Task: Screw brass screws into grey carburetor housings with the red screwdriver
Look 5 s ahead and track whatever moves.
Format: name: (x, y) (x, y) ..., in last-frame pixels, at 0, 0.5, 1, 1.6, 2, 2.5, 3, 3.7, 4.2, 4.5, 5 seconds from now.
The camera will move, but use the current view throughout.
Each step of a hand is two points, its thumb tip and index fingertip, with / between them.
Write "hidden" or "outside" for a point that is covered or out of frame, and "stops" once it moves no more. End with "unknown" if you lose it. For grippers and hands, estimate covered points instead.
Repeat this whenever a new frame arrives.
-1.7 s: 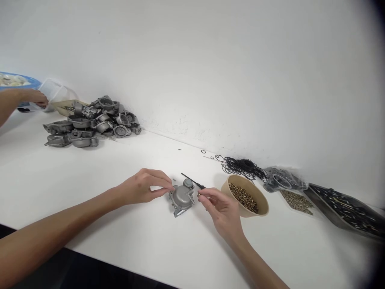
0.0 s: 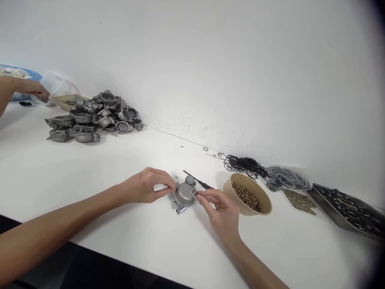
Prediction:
grey carburetor housing: (184, 194) (184, 194) (184, 194) (184, 194) (184, 193) (183, 194) (176, 193) stops
red-handled screwdriver: (203, 185) (203, 185) (203, 185) (203, 185) (203, 185) (203, 185) (210, 183) (222, 169) (222, 174) (219, 174) (218, 176)
small brass screw: (196, 193) (195, 196) (194, 199) (195, 199) (195, 199) (196, 198) (192, 196) (185, 194) (185, 200) stops
left hand: (171, 190)/(176, 193) (173, 200)/(177, 192) (186, 211)/(188, 182) (185, 210)/(188, 182) (185, 210)/(188, 182) (185, 209)/(188, 181) (174, 205)/(184, 180) stops
right hand: (198, 197)/(200, 196) (198, 199)/(199, 200) (201, 202)/(198, 203) (203, 203)/(198, 204) (201, 203)/(198, 204) (203, 202)/(198, 201) (215, 187)/(212, 186) (230, 170)/(228, 167) (228, 174)/(226, 172) (226, 175)/(224, 172) (219, 181)/(214, 172)

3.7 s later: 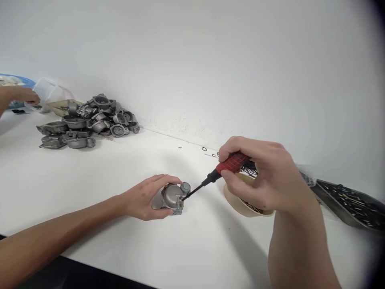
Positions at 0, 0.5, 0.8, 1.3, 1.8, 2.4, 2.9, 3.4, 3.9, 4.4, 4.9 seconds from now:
red-handled screwdriver: (215, 174) (214, 179) (212, 180) (208, 183) (211, 181) (202, 180) stops
left hand: (171, 213)/(182, 185) (173, 214)/(181, 183) (173, 215)/(182, 184) (173, 213)/(181, 183) (173, 214)/(181, 183) (173, 212)/(180, 184) (173, 214)/(182, 184) (170, 217)/(188, 192) stops
right hand: (228, 173)/(225, 170) (226, 177)/(223, 175) (224, 178)/(220, 175) (217, 184)/(210, 176) (219, 182)/(215, 174) (202, 185)/(192, 150) (205, 183)/(196, 153) (205, 184)/(194, 157) (201, 184)/(195, 155) (202, 184)/(188, 154) (198, 191)/(192, 161)

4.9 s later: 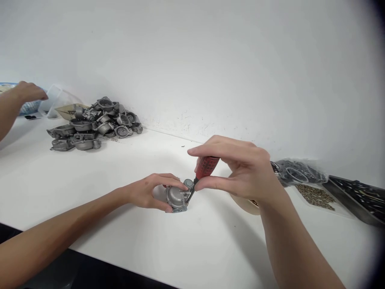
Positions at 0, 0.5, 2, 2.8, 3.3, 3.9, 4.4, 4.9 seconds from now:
red-handled screwdriver: (200, 175) (198, 177) (201, 176) (208, 170) (192, 176) (190, 177) (188, 174) (186, 175)
left hand: (172, 213)/(189, 190) (173, 213)/(189, 190) (173, 213)/(189, 190) (169, 220)/(181, 181) (171, 220)/(183, 184) (170, 224)/(183, 183) (171, 221)/(184, 182) (172, 220)/(184, 181)
right hand: (199, 187)/(191, 157) (203, 177)/(189, 147) (200, 183)/(193, 156) (203, 175)/(213, 137) (189, 185)/(190, 149) (193, 183)/(189, 142) (192, 178)/(192, 148) (190, 177)/(181, 144)

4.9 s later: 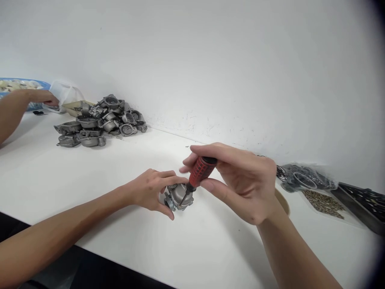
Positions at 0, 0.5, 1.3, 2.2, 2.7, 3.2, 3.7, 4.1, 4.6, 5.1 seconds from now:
grey carburetor housing: (178, 196) (178, 195) (178, 195) (178, 194) (178, 194) (178, 195) (179, 192) (182, 190) (186, 188) (196, 200)
red-handled screwdriver: (195, 178) (195, 178) (197, 176) (197, 179) (194, 178) (195, 179) (208, 178) (277, 181) (269, 187) (270, 198)
left hand: (175, 220)/(188, 182) (175, 219)/(187, 182) (176, 217)/(186, 182) (175, 218)/(186, 180) (174, 218)/(187, 180) (174, 217)/(185, 180) (177, 216)/(187, 180) (175, 208)/(186, 173) (175, 197)/(184, 167) (180, 206)/(191, 173)
right hand: (199, 180)/(192, 147) (195, 184)/(189, 151) (191, 187)/(195, 155) (192, 196)/(191, 161) (197, 185)/(186, 149) (196, 187)/(191, 157) (206, 184)/(210, 156) (277, 179)/(288, 180) (267, 180)/(265, 176) (192, 215)/(190, 191)

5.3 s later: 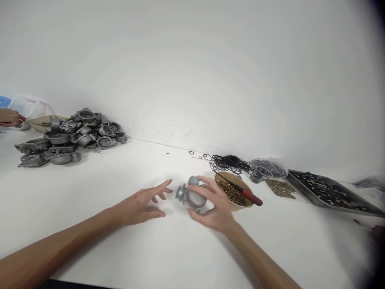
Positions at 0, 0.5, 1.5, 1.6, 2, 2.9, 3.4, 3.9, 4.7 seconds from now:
grey carburetor housing: (194, 194) (272, 183) (262, 183) stops
left hand: (162, 213)/(171, 181) (158, 214)/(169, 211) outside/(139, 278) outside/(140, 279) outside/(145, 283) outside/(147, 286) outside outside outside
right hand: (194, 203)/(192, 185) (264, 182)/(274, 174) (251, 184)/(261, 174) (251, 185)/(261, 175) (251, 187)/(262, 177) (251, 188)/(261, 177) stops

